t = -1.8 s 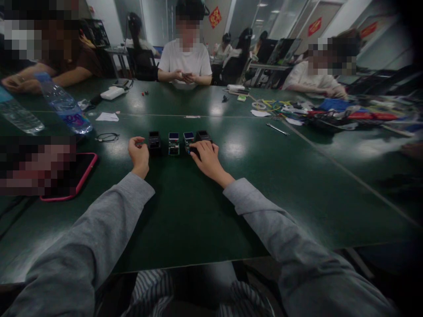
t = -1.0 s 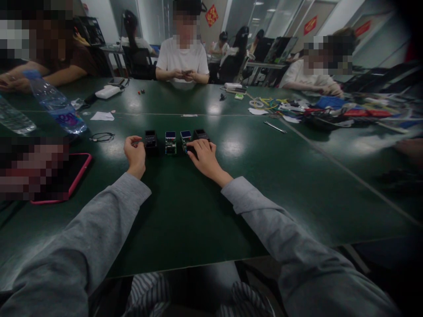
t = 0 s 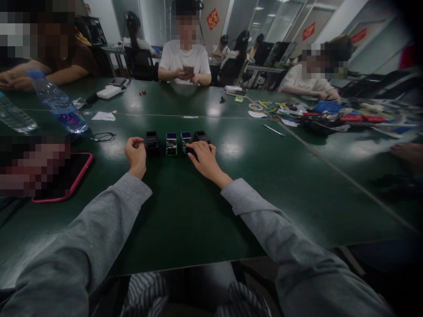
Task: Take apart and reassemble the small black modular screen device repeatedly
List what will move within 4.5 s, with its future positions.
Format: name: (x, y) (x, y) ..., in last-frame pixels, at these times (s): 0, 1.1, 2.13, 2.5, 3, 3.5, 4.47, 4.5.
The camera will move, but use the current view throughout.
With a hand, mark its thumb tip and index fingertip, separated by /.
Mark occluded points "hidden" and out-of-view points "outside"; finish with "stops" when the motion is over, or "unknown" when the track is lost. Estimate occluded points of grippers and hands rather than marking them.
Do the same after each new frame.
black plastic device shell: (201, 138) (201, 142) (203, 142) (217, 151) (268, 168) (350, 196) stops
right hand: (191, 153)/(187, 146) (210, 140)/(209, 140) (205, 148)/(209, 137) (220, 158)/(224, 146) unknown

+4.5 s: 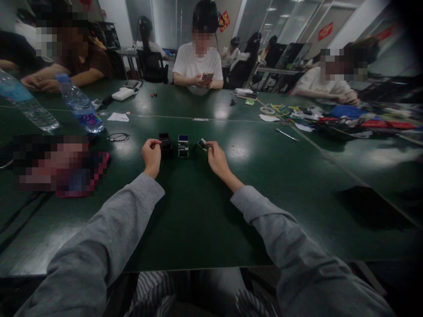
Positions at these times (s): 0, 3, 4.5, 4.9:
black plastic device shell: (165, 144) (165, 144) (175, 152) (178, 155)
black plastic device shell: (371, 207) (291, 175) (210, 146) (210, 146)
circuit board with small screen: (183, 146) (183, 146) (183, 146) (194, 151)
circuit board with small screen: (204, 145) (293, 168) (210, 140) (210, 140)
left hand: (157, 146)/(160, 143) (157, 147)/(160, 144) (169, 144)/(166, 137) (170, 147)/(171, 141)
right hand: (209, 147)/(205, 144) (286, 178)/(296, 167) (188, 164)/(185, 151) (194, 160)/(193, 151)

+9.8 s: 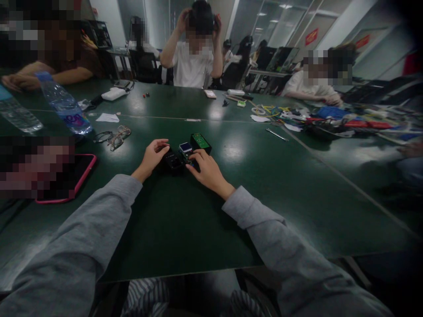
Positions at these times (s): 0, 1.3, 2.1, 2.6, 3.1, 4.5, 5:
circuit board with small screen: (188, 152) (193, 153) (188, 159) (305, 195) (365, 215) (365, 215) hidden
left hand: (169, 149)/(167, 141) (170, 150)/(173, 145) (172, 151)/(175, 148) (172, 150)/(175, 149) (166, 142)/(171, 146) (159, 139)/(157, 147) (159, 139)/(158, 147)
right hand: (187, 166)/(189, 159) (193, 163)/(194, 152) (192, 170)/(190, 156) (311, 212)/(308, 192) (296, 189)/(317, 168) unknown

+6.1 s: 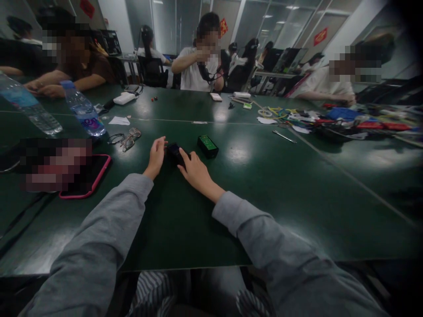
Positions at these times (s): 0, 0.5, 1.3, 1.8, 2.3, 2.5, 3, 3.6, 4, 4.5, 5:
black plastic device shell: (176, 155) (182, 154) (184, 153) (189, 153) (189, 153) (189, 152) (189, 152) (189, 153) stops
left hand: (165, 140)/(169, 139) (179, 147)/(176, 149) (181, 150)/(178, 140) (186, 152)/(179, 139) (187, 154)/(181, 143) (186, 155)/(181, 144) (186, 154)/(182, 145) (186, 151)/(186, 148) (186, 151)/(186, 153) (183, 150)/(182, 141) (185, 151)/(188, 144)
right hand: (181, 167)/(181, 150) (182, 164)/(185, 150) (181, 168)/(187, 148) (191, 155)/(194, 146) (192, 156)/(195, 147) (192, 156)/(194, 148) (192, 157)/(195, 149) (189, 154)/(192, 148) (189, 154)/(190, 149) stops

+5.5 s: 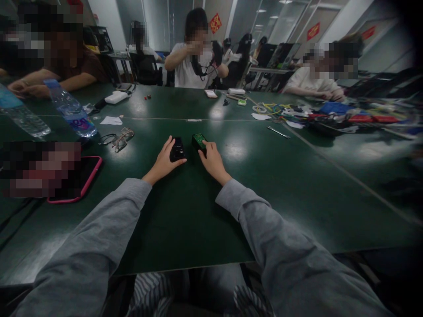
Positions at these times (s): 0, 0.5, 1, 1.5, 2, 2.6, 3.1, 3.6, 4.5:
black plastic device shell: (178, 150) (177, 146) (177, 147) (178, 149) (178, 150) (178, 149) (178, 148) (178, 149) (160, 140)
black plastic device shell: (200, 144) (200, 148) (200, 148) (197, 149) (197, 147) (193, 149) (206, 138) (207, 145) (206, 146)
circuit board with small screen: (200, 141) (200, 145) (200, 145) (197, 148) hidden hidden hidden hidden (194, 149)
left hand: (186, 161)/(177, 138) (191, 166)/(190, 145) (193, 166)/(203, 160) (177, 150)/(182, 145) (171, 148)/(175, 143) (171, 148)/(173, 142) (172, 148)/(172, 140) (178, 150)/(176, 140) (168, 152)/(167, 135)
right hand: (200, 151)/(200, 141) (199, 157)/(207, 143) (200, 157)/(205, 146) (201, 160)/(201, 143) (204, 158)/(199, 145) (195, 160)/(192, 145) (206, 150)/(211, 133) (208, 153)/(210, 141) (207, 154)/(209, 142)

